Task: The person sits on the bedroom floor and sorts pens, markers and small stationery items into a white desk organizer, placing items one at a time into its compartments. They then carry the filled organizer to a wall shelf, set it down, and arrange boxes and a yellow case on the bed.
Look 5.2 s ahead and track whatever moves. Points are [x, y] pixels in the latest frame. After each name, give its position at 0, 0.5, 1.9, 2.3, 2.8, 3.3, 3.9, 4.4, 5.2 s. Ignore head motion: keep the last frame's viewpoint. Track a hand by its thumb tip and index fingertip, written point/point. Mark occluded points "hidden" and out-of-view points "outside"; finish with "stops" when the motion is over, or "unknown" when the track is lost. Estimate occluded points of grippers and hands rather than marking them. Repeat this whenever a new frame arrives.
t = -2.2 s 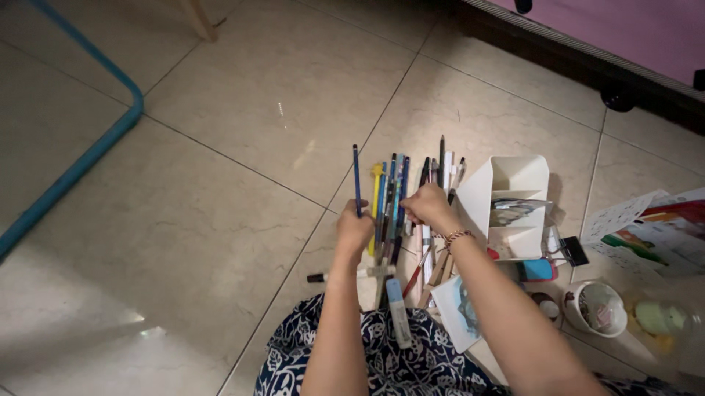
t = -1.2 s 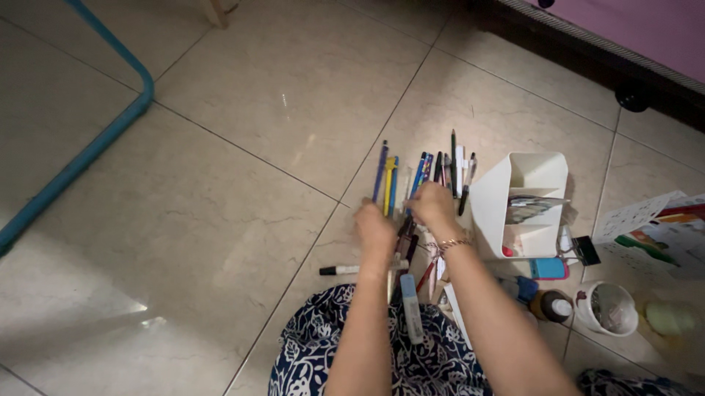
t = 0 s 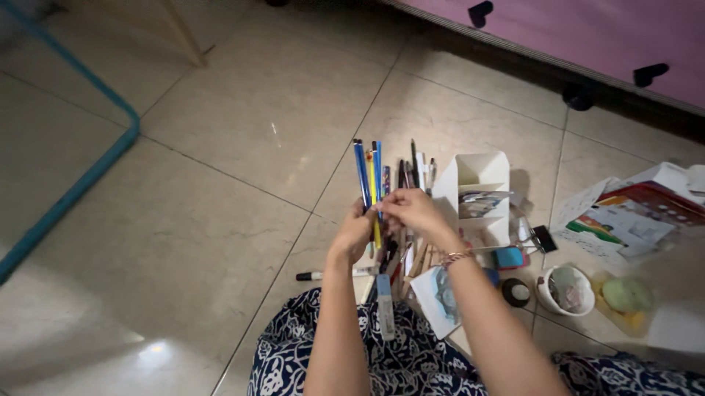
bunch of blue and yellow pens: [370, 189] [456, 215] [475, 159] [467, 153] stops
dark green pencil: [414, 165] [414, 165] [414, 165] [414, 165] [414, 165] [402, 167] [501, 173] hidden hidden
purple patterned pencil and pale pencil: [387, 180] [387, 180] [382, 191] [382, 194] [365, 198] [366, 199] [370, 200] [358, 205] [380, 193]
clear pen with black grip: [432, 174] [432, 174] [432, 174] [432, 174] [432, 174] [432, 174] [432, 174] [429, 171] [401, 193]
left hand: [378, 205]/[382, 201] [455, 246]/[462, 239] [374, 216]/[359, 208] [388, 211]/[377, 214] [371, 216]/[363, 221] [373, 215]/[364, 216] [380, 219]/[367, 224] [363, 214]/[363, 213] [393, 216]/[386, 217]
right hand: [377, 206]/[380, 209] [452, 177]/[448, 171] [455, 163]/[453, 148] [465, 143]/[467, 127] [413, 180]/[411, 185] [410, 188]/[418, 188] [535, 168]/[537, 162] [437, 203]/[439, 196] [393, 200]/[399, 206]

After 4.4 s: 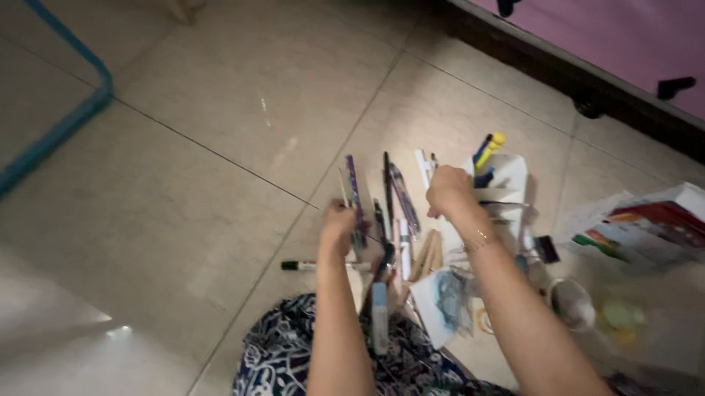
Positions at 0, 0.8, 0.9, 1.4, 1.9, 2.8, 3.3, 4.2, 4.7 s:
purple patterned pencil and pale pencil: [354, 196] [379, 185] [391, 166] [500, 92] [496, 122] [490, 171] stops
clear pen with black grip: [434, 167] [403, 188] [416, 183] [574, 137] [511, 154] hidden hidden hidden hidden
long black pen: [388, 191] [388, 191] [388, 191] [388, 191] [388, 191] [385, 177] [414, 172] [517, 145] hidden
purple and clear pens: [404, 198] [404, 198] [404, 198] [404, 198] [404, 198] [400, 199] [439, 178] [535, 140] hidden
dark marker: [384, 260] [384, 260] [384, 260] [384, 260] [384, 260] [384, 260] [384, 260] [379, 251] [377, 247]
left hand: [357, 205]/[357, 204] [389, 210]/[382, 211] [405, 200]/[403, 196] [506, 127]/[502, 120] [492, 160]/[505, 138] [383, 185]/[376, 183] [403, 200]/[403, 188] [483, 134]/[490, 115] [374, 232]/[362, 234]
right hand: [438, 202]/[441, 194] [394, 195]/[399, 201] [407, 187]/[403, 189] [549, 130]/[555, 123] [486, 168]/[486, 154] [401, 214]/[409, 213] [428, 197]/[423, 188] [508, 150]/[513, 143] [496, 179]/[502, 153]

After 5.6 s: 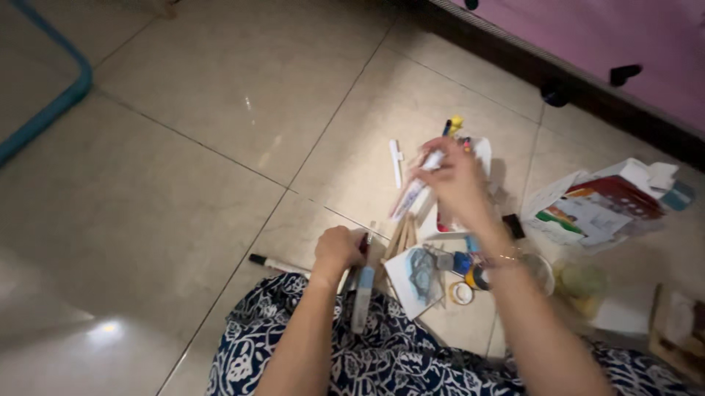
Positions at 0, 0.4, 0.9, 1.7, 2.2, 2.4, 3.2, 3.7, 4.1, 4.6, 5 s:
white marker with white cap: [420, 183] [504, 135] [498, 133] [493, 143] [494, 147] [530, 117] [335, 231] [352, 250] [323, 204] [371, 205] [374, 222]
dark marker: [360, 247] [354, 220] [487, 118] hidden hidden hidden hidden hidden hidden hidden hidden
white marker with black cap: [286, 267] [286, 267] [286, 267] [286, 267] [286, 267] [291, 257] [328, 213] [352, 251] [333, 200] [379, 200] [374, 194]
white pen with clip: [397, 163] [397, 163] [397, 163] [397, 163] [397, 163] [397, 163] [383, 154] [530, 131] [479, 148] [476, 149] hidden
thin red paintbrush: [368, 251] [368, 251] [368, 251] [368, 251] [368, 251] [368, 251] [368, 251] [363, 216] [359, 182] [430, 179] [533, 170]
left hand: [362, 256]/[354, 244] [356, 225]/[346, 223] [474, 134]/[478, 95] [489, 125]/[498, 98] [380, 174]/[369, 156] [268, 238]/[232, 220] [332, 174]/[334, 185] [375, 225]/[372, 226] [349, 169]/[338, 169] [406, 186]/[389, 186] [389, 213]/[375, 219]
right hand: [420, 171]/[430, 147] [499, 122]/[516, 104] [483, 140]/[484, 124] [499, 142]/[492, 118] [490, 141]/[503, 117] [521, 113]/[543, 93] [367, 161]/[370, 147] [491, 152]/[543, 87] [475, 158]/[490, 133] [438, 191]/[434, 181] [534, 181]/[532, 172]

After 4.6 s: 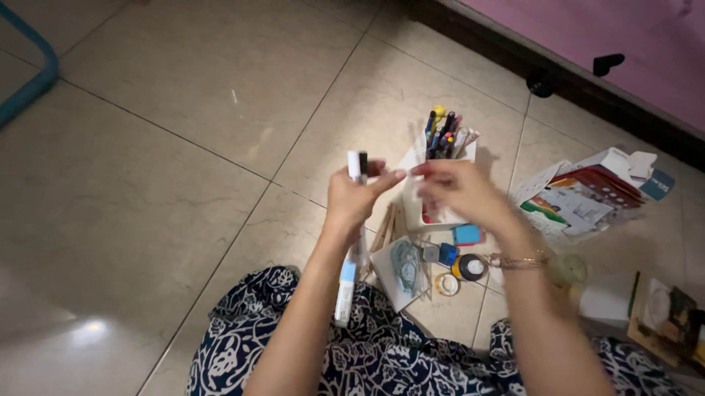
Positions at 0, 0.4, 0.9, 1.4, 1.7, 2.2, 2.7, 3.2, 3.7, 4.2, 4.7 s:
white marker with white cap: [357, 198] [361, 215] [346, 192] [410, 141] [402, 140] [435, 107] [448, 106] [390, 167] [354, 202] [338, 205] [348, 204]
white marker with black cap: [363, 192] [359, 187] [354, 181] [393, 153] [417, 136] [465, 101] [479, 99] [409, 164] [377, 199] [356, 202] [364, 201]
thin red paintbrush: [416, 171] [518, 161] [468, 147] [475, 138] [515, 125] [473, 130] [488, 120] [448, 139] stops
pink and blue eraser: [468, 234] [468, 234] [468, 234] [468, 234] [468, 234] [468, 234] [468, 234] [468, 234] [460, 234] [468, 205] [430, 210]
wooden sticks: [389, 225] [380, 231] [366, 213] stops
left hand: [393, 178]/[376, 179] [377, 205]/[363, 212] [370, 190]/[357, 184] [429, 157]/[419, 121] [428, 157]/[415, 121] [466, 114]/[460, 101] [468, 115]/[456, 104] [405, 172]/[398, 162] [377, 205]/[373, 200] [365, 206]/[361, 202] [366, 205]/[363, 201]
right hand: [425, 183]/[420, 173] [520, 173]/[517, 164] [475, 139]/[473, 133] [463, 142]/[469, 139] [540, 129]/[539, 127] [464, 144]/[459, 133] [464, 140]/[470, 130] [459, 157]/[465, 148] [450, 231]/[474, 243] [456, 218]/[467, 200] [441, 206]/[444, 199]

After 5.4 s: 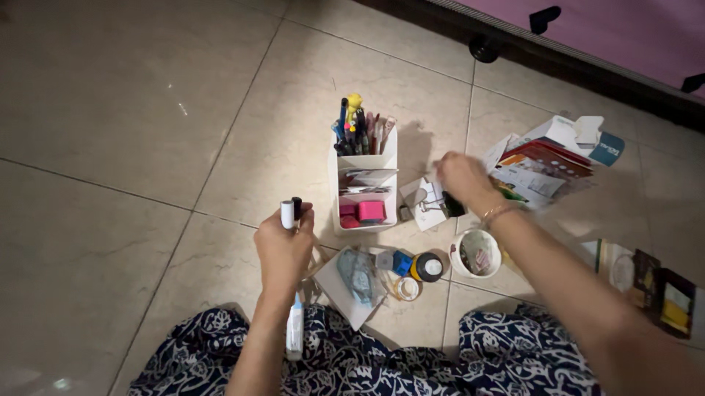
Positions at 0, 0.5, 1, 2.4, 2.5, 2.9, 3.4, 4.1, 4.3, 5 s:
white marker with white cap: [287, 217] [292, 220] [291, 216] [299, 258] [302, 277] [336, 272] [328, 276] [325, 274] [359, 260] [324, 247]
white marker with black cap: [296, 211] [300, 214] [298, 210] [318, 243] [323, 249] [338, 274] hidden hidden hidden [334, 240]
small white eraser: [404, 213] [408, 201] [355, 213] hidden hidden hidden hidden hidden hidden hidden
small grey sharpener: [384, 261] [384, 261] [384, 261] [357, 203] [358, 206] [358, 206] [358, 206] hidden hidden hidden
blue sharpener: [402, 263] [402, 263] [402, 263] [402, 263] [402, 263] [401, 253] [383, 203] [383, 210] stops
light blue correction tape: [357, 275] [357, 275] [357, 275] [357, 275] [357, 275] [357, 275] [357, 275] [366, 288] [369, 289] [350, 293]
white square notepad: [350, 287] [350, 287] [350, 287] [350, 287] [350, 287] [350, 287] [350, 287] [350, 287] [338, 330] [339, 308]
left hand: [307, 211]/[305, 207] [309, 216]/[304, 212] [306, 211]/[303, 208] [325, 247]/[309, 238] [335, 252]/[317, 234] [363, 255]/[357, 244] [352, 263]/[353, 250] [355, 270]/[354, 252] [377, 273]/[368, 262] [348, 261]/[343, 245]
right hand: [437, 169]/[437, 168] [414, 198]/[409, 189] [396, 217]/[389, 201] [372, 213]/[379, 193] [386, 235]/[389, 220] [398, 264]/[399, 240] [389, 208]/[397, 185] [401, 275]/[394, 252] [397, 277]/[390, 261] [381, 268]/[371, 243]

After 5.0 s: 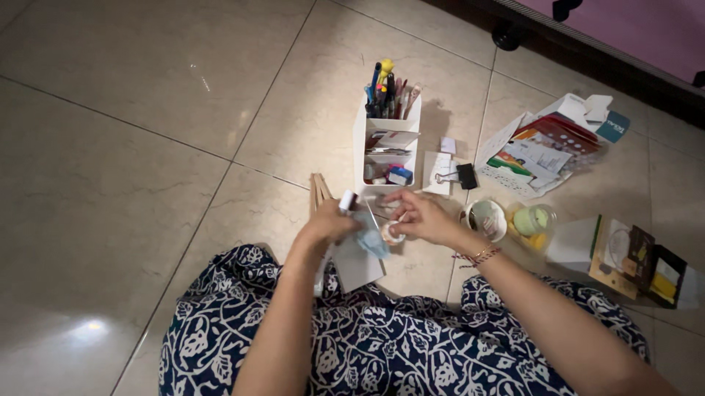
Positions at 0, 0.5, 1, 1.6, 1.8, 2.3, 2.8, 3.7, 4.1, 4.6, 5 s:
white marker with white cap: [342, 211] [343, 191] [297, 182] [298, 201] [325, 196] [353, 173] [309, 192] [345, 154] [349, 168] [307, 178] [325, 188]
white marker with black cap: [351, 206] [353, 183] [308, 190] [308, 199] [336, 194] [364, 174] [319, 198] [336, 157] [332, 164] [316, 165] [334, 178]
light blue correction tape: [370, 238] [373, 213] [336, 165] [338, 181] [357, 168] [390, 146] [353, 169] [386, 141] [382, 142] stops
small tape roll: [393, 233] [393, 233] [393, 233] [393, 233] [393, 233] [396, 239] [411, 186] [407, 129] [412, 127] [414, 134] [402, 146]
left hand: [364, 225]/[359, 211] [379, 204]/[370, 191] [332, 159]/[323, 146] [330, 170]/[325, 161] [347, 159]/[345, 164] [378, 137]/[380, 144] [338, 159]/[332, 160] [378, 140]/[379, 122] [369, 144]/[376, 139] [328, 170]/[325, 165] [342, 188]/[337, 182]
right hand: [394, 233]/[385, 210] [391, 214]/[391, 203] [415, 109]/[420, 97] [405, 153]/[392, 140] [405, 146]/[396, 134] [408, 230]/[400, 220] [409, 197]/[405, 186] [408, 144]/[405, 135] [407, 144]/[405, 135] [408, 146]/[403, 139] [410, 146]/[402, 141]

